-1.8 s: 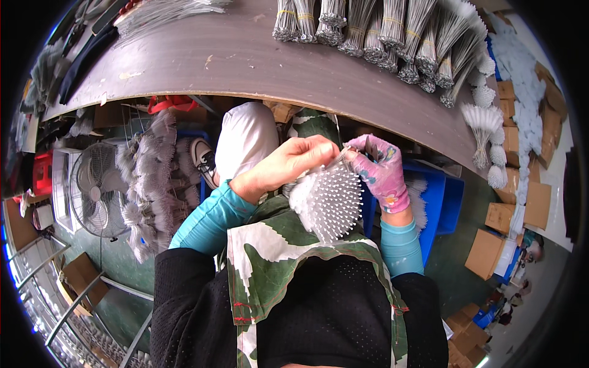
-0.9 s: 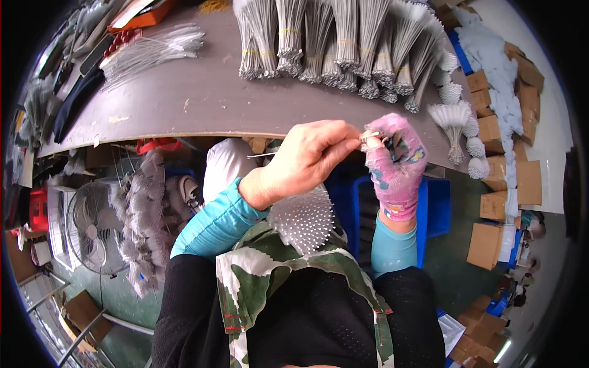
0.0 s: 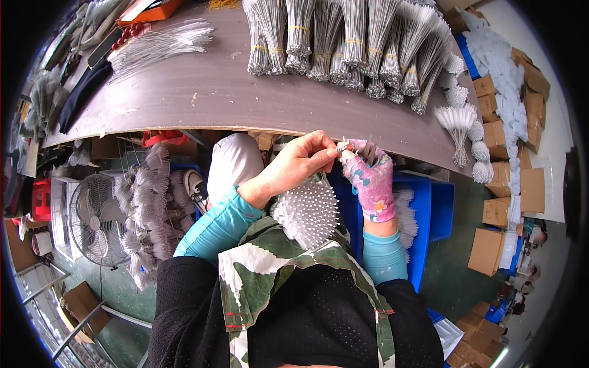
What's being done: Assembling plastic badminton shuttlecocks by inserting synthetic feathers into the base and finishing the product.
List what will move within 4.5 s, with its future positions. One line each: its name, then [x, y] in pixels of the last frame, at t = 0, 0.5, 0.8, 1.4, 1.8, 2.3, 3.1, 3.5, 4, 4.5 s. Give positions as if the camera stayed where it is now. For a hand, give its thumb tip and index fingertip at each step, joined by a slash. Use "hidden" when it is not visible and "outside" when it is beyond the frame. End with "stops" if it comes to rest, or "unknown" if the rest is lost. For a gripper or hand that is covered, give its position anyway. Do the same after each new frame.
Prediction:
small blue-handled thread snips: [368, 153] [363, 184] [359, 188] [355, 189] [356, 188] [355, 188] [358, 186] [360, 185] [362, 161] [355, 199]
thin white-tipped wire brush: [338, 149] [339, 157] [339, 172] [338, 178] [339, 179] [341, 180] [345, 179] [344, 171] [339, 162] [342, 163]
left hand: [336, 150]/[337, 156] [333, 156]/[338, 165] [333, 170]/[342, 173] [333, 175]/[338, 180] [334, 176]/[340, 181] [335, 176]/[337, 178] [339, 179]/[345, 180] [338, 174]/[346, 174] [334, 169]/[342, 161] [334, 163]/[342, 164]
right hand: [347, 152]/[344, 144] [373, 160]/[347, 187] [358, 171]/[347, 194] [354, 173]/[349, 197] [355, 174]/[350, 199] [355, 183]/[354, 199] [358, 178]/[357, 197] [359, 182]/[355, 194] [342, 167]/[342, 164] [350, 193]/[350, 194]

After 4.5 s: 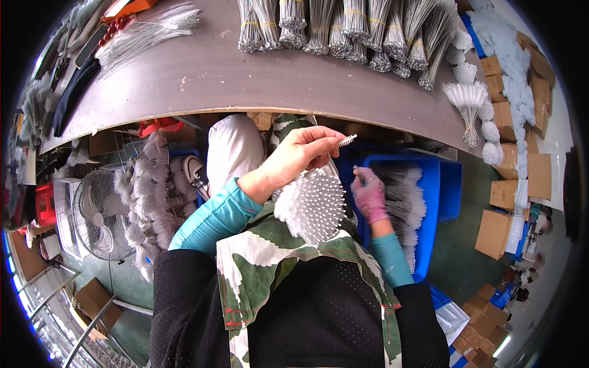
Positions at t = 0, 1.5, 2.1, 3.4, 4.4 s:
small blue-handled thread snips: [361, 178] [374, 137] [365, 166] [351, 166] [352, 150]
thin white-tipped wire brush: [344, 142] [348, 155] [344, 147] hidden hidden
left hand: [336, 142]/[345, 142] [339, 159]/[339, 159] [335, 149]/[340, 145] [210, 31]/[211, 24] [326, 164]/[335, 167]
right hand: [355, 173]/[356, 173] [355, 139]/[354, 134] [366, 147]/[355, 170] [356, 156]/[350, 173] [342, 153]/[336, 156]

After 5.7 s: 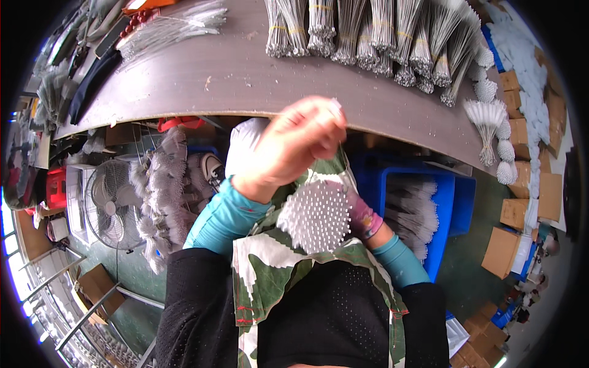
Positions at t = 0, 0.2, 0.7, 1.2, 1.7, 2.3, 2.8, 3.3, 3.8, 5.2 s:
bundle of white-bristled wire brushes: [316, 216] [316, 214] [322, 212] [319, 209] [330, 213] [333, 216] [335, 218] [335, 218] [335, 218] [317, 211]
small blue-handled thread snips: hidden hidden hidden hidden [379, 187] [378, 168] [370, 174] [368, 175] hidden hidden
thin white-tipped wire brush: [334, 107] [152, 17] [203, 7] hidden hidden hidden hidden hidden hidden hidden
thin white-tipped wire brush: hidden hidden hidden hidden hidden [353, 178] [350, 165] [352, 169] [349, 181] hidden
left hand: [322, 115]/[333, 122] [127, 4]/outside [203, 17]/[207, 8] [305, 146]/[314, 146] [328, 167]/[343, 176] [344, 174]/[352, 180] [345, 171]/[345, 170] [346, 173]/[356, 169] [345, 186]/[350, 186] [189, 1]/outside
right hand: [321, 194]/[309, 188] [320, 187]/[308, 183] [328, 193]/[314, 187] [335, 182]/[323, 178] [360, 190]/[357, 182] [365, 172]/[357, 170] [370, 177]/[356, 180] [360, 177]/[351, 186] [472, 162]/[455, 174] [331, 184]/[317, 182]

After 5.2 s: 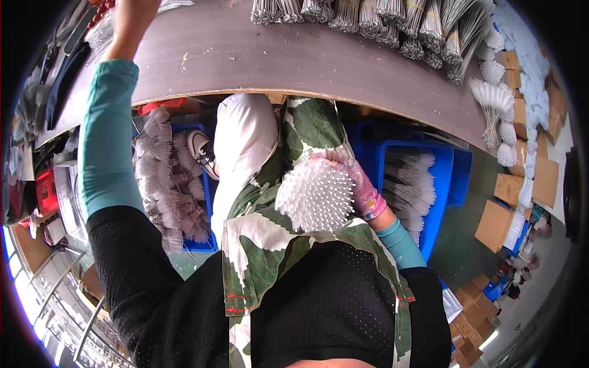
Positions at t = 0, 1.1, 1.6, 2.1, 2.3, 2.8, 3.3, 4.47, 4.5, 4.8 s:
bundle of white-bristled wire brushes: [316, 195] [325, 206] [326, 209] [326, 211] [325, 211] [327, 211] [327, 210] [325, 213] [326, 213] [332, 210]
small blue-handled thread snips: hidden [377, 160] [371, 172] [369, 172] [366, 173] [369, 172] [369, 173] [357, 158] [358, 157] [360, 150]
left hand: outside [349, 161]/[354, 162] [350, 169]/[352, 169] [351, 169]/[352, 170] [350, 170]/[351, 171] [351, 169]/[351, 169] [350, 166]/[360, 163] [326, 166]/[336, 160] [327, 167]/[337, 160] [337, 167]/[344, 161]
right hand: [329, 163]/[313, 160] [388, 151]/[373, 167] [372, 168]/[376, 179] [372, 170]/[381, 182] [369, 171]/[378, 183] [374, 169]/[380, 181] [373, 172]/[372, 183] [340, 171]/[338, 163] [341, 171]/[339, 164] [351, 160]/[346, 156]

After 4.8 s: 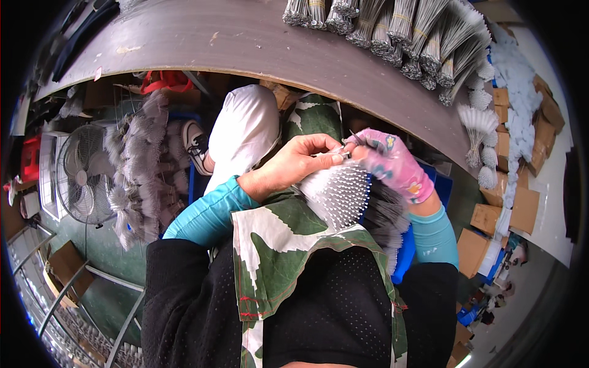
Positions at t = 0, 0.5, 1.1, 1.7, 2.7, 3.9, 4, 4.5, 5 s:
small blue-handled thread snips: [363, 144] [362, 159] [361, 164] [360, 159] [365, 151] [369, 147] [367, 147] [375, 128] [361, 166]
left hand: [338, 160]/[344, 156] [343, 160]/[347, 159] [346, 166]/[347, 165] [348, 163]/[347, 164] [333, 149]/[336, 154] [339, 152]/[342, 161] [339, 153]/[342, 161] [339, 156]/[341, 164] [335, 148]/[336, 150]
right hand: [355, 151]/[349, 149] [364, 153]/[373, 165] [363, 160]/[375, 169] [357, 151]/[371, 164] [349, 155]/[350, 145] [357, 155]/[348, 146] [354, 155]/[347, 147] [364, 130]/[363, 127] [346, 175]/[343, 157]

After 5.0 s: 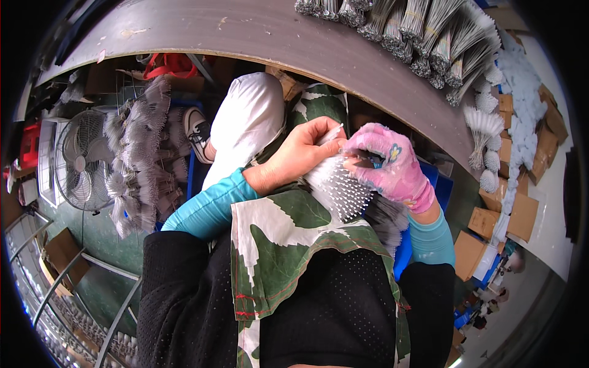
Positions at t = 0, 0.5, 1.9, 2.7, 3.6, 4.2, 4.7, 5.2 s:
bundle of white-bristled wire brushes: [341, 186] [343, 182] [346, 184] [344, 184] [344, 180] [336, 156] [333, 165] [333, 165]
small blue-handled thread snips: [368, 159] [375, 144] [369, 148] [360, 149] [365, 129] [373, 136] [379, 142] [394, 155]
left hand: [342, 140]/[343, 142] [343, 150]/[347, 154] [343, 153]/[347, 152] [344, 155]/[348, 152] [337, 152]/[345, 146] [320, 185]/[319, 128] [321, 185]/[325, 148] [319, 184]/[321, 149]
right hand: [353, 167]/[350, 149] [356, 146]/[357, 141] [371, 139]/[382, 155] [363, 146]/[371, 143] [367, 123]/[370, 135] [368, 133]/[344, 135] [386, 134]/[375, 132] [374, 161]/[377, 149]

